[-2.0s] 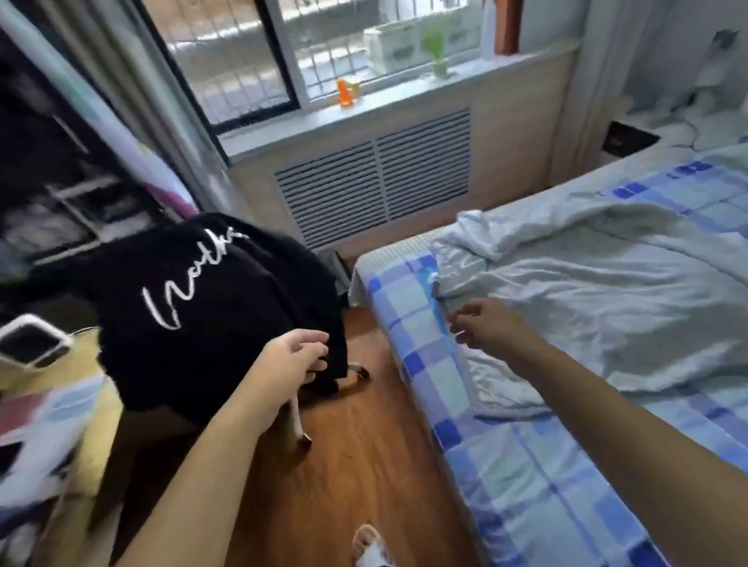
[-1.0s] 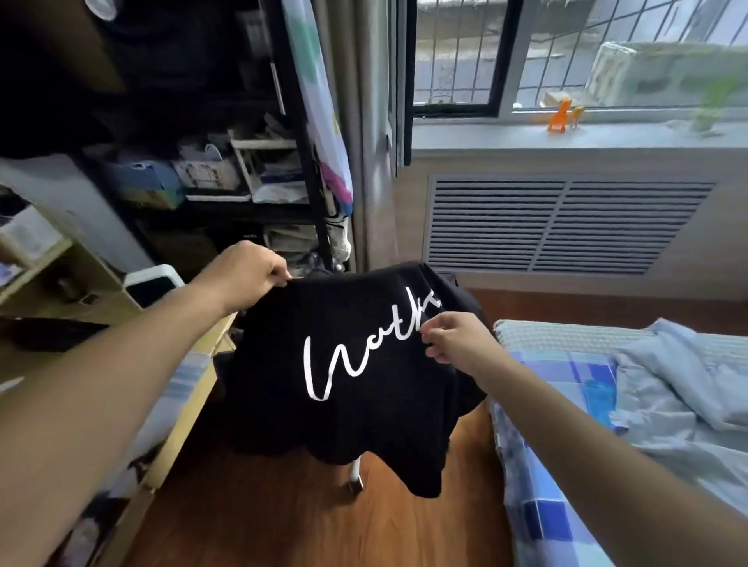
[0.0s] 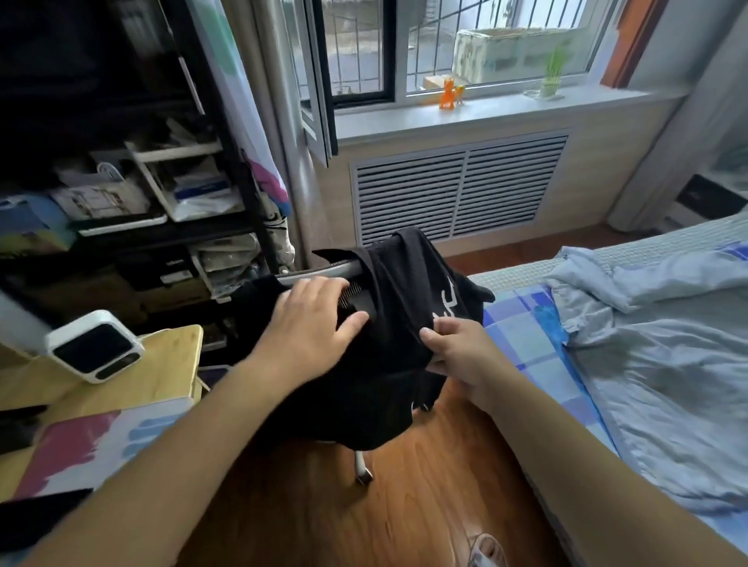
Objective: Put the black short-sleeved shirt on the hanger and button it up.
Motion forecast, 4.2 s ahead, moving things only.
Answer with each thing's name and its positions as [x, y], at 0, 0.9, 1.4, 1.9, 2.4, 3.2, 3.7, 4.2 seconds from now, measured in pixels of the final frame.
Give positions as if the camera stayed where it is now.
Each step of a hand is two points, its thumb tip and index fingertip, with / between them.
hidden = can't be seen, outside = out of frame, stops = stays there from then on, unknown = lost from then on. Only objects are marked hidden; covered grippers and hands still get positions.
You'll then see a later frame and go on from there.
black short-sleeved shirt: [386, 351] [397, 357] [545, 386] outside outside outside outside outside
left hand: [362, 314]/[346, 286] [329, 359]/[327, 361] [677, 541]/[673, 538] outside unknown
right hand: [418, 334]/[422, 349] [457, 251]/[446, 259] outside unknown

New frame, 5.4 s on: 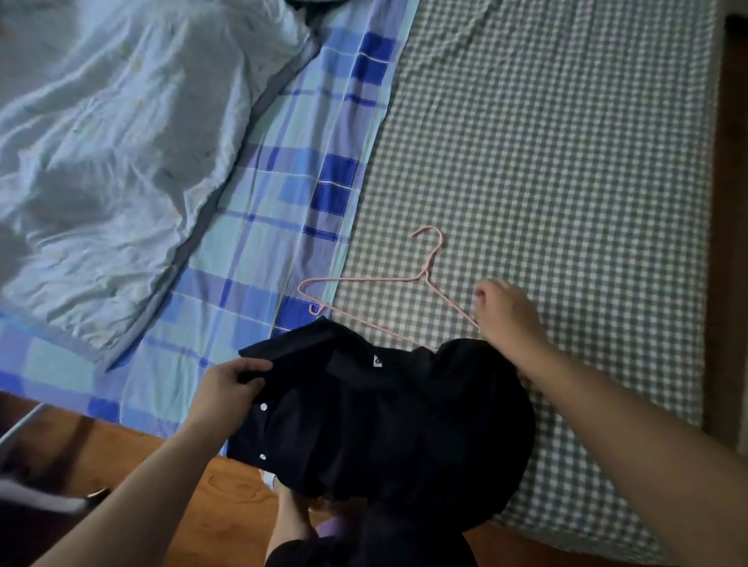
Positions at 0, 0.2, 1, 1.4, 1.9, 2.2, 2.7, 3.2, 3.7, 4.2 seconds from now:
black short-sleeved shirt: [392, 427] [390, 425] [366, 444] [309, 544] outside outside outside outside outside hidden
pink wire hanger: [411, 298] [405, 298] [423, 392] [377, 412] [326, 491] outside outside hidden hidden hidden
left hand: [258, 387]/[271, 371] [264, 376]/[272, 349] [264, 332]/[286, 284] [197, 506]/[235, 477] [249, 479]/[263, 450] [187, 562]/[237, 514] outside unknown
right hand: [478, 296]/[475, 295] [423, 292]/[430, 281] [454, 383]/[435, 396] [385, 397]/[383, 403] [333, 478]/[332, 484] [334, 551]/[347, 494] [313, 483]/[303, 531] outside/[190, 566] [212, 498]/[195, 511] unknown

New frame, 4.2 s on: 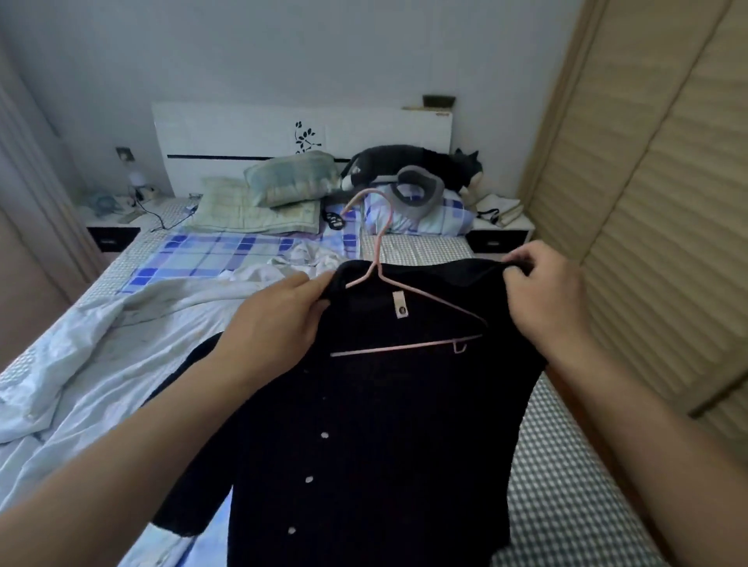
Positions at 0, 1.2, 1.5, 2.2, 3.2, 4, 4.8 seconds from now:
black short-sleeved shirt: [380, 433] [362, 419] [356, 425] [428, 433] [456, 446] [445, 461] [451, 501]
pink wire hanger: [383, 307] [382, 312] [376, 291] [466, 238] [438, 354] [426, 375] [426, 375]
left hand: [325, 299]/[338, 268] [285, 310]/[321, 275] [281, 312]/[304, 293] [299, 282]/[309, 246] [388, 352]/[386, 357] [428, 490]/[407, 469] outside
right hand: [511, 269]/[501, 257] [439, 290]/[427, 288] [463, 276]/[466, 281] [580, 213]/[571, 201] [476, 339]/[477, 345] [463, 443]/[463, 427] [483, 551]/[486, 561]

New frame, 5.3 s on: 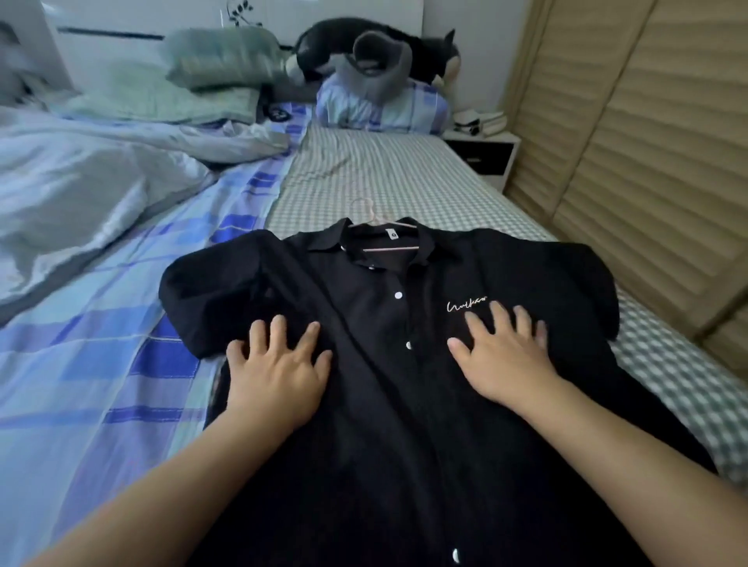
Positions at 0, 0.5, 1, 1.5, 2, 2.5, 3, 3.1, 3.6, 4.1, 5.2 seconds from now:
black short-sleeved shirt: [409, 392] [457, 501] [412, 391] [382, 364] [390, 372] [379, 367] [373, 368] [372, 369] [373, 368] [373, 368] [380, 368]
left hand: [323, 352]/[308, 325] [272, 517]/[252, 507] [318, 296]/[348, 268] [366, 272]/[371, 276] [362, 295]/[367, 292] [374, 276]/[370, 275] [377, 284]/[375, 281] [377, 284]/[377, 282] [376, 282]/[375, 282] [374, 278]/[376, 283] [371, 289]/[366, 279]
right hand: [456, 337]/[473, 310] [652, 440]/[629, 422] [435, 280]/[451, 295] [395, 287]/[396, 284] [405, 297]/[401, 285] [378, 291]/[382, 284] [383, 290]/[390, 284] [384, 290]/[388, 284] [382, 289]/[387, 285] [391, 301]/[383, 283] [377, 295]/[377, 286]

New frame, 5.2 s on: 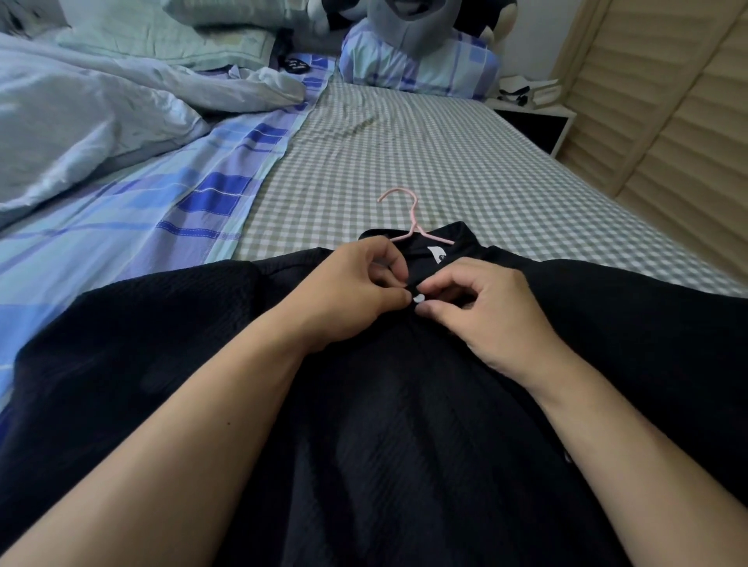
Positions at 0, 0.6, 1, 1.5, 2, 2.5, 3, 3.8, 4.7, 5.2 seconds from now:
black short-sleeved shirt: [415, 427] [417, 426] [440, 473] [472, 494] [467, 478] [471, 510] [472, 503] [464, 500] [453, 508] [455, 510]
left hand: [408, 297]/[401, 281] [412, 276]/[410, 272] [418, 336]/[412, 314] [446, 347]/[441, 348] [453, 349]/[449, 353] [435, 391]/[444, 390] [456, 361]/[462, 364] [450, 364]/[462, 368] [443, 365]/[450, 364] [437, 363]/[455, 361]
right hand: [416, 307]/[418, 294] [416, 300]/[425, 299] [419, 325]/[453, 297] [476, 327]/[478, 338] [474, 324]/[470, 346] [493, 370]/[474, 358] [484, 363]/[463, 338] [450, 377]/[468, 362] [454, 358]/[465, 361] [476, 381]/[447, 362]

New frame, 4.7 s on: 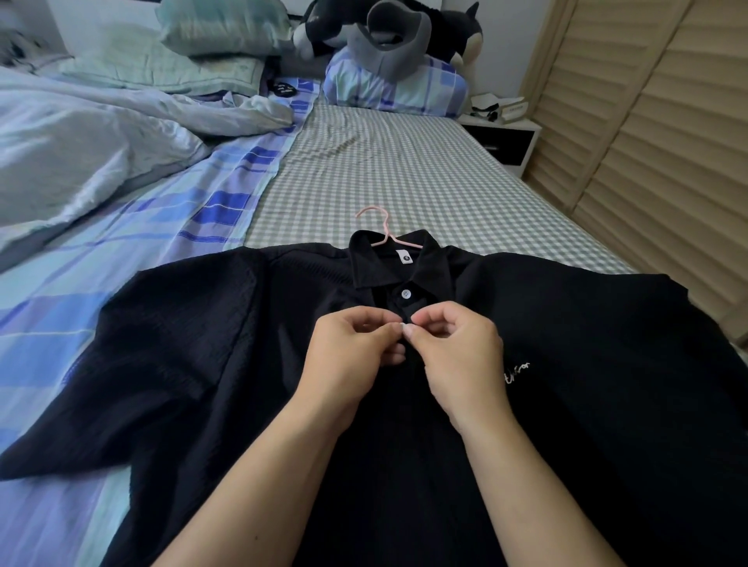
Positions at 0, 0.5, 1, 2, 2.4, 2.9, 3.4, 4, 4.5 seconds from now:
black short-sleeved shirt: [403, 421] [405, 422] [399, 425] [409, 417] [418, 390] [425, 415] [432, 414] [438, 414] [432, 422]
pink wire hanger: [390, 241] [390, 241] [390, 241] [390, 241] [374, 224] [397, 238] stops
left hand: [397, 327]/[401, 326] [393, 326]/[405, 323] [394, 315]/[405, 325] [390, 330]/[401, 323] [441, 378]/[417, 320] [420, 362]/[421, 352] [422, 342]/[414, 333] [424, 349]/[427, 355] [423, 349]/[427, 356]
right hand: [404, 322]/[411, 322] [421, 337]/[398, 323] [402, 334]/[405, 320] [405, 279]/[395, 261] [413, 265]/[405, 247] [440, 347]/[452, 354] [439, 356]/[450, 358] [440, 350]/[448, 335] [431, 350]/[441, 339]

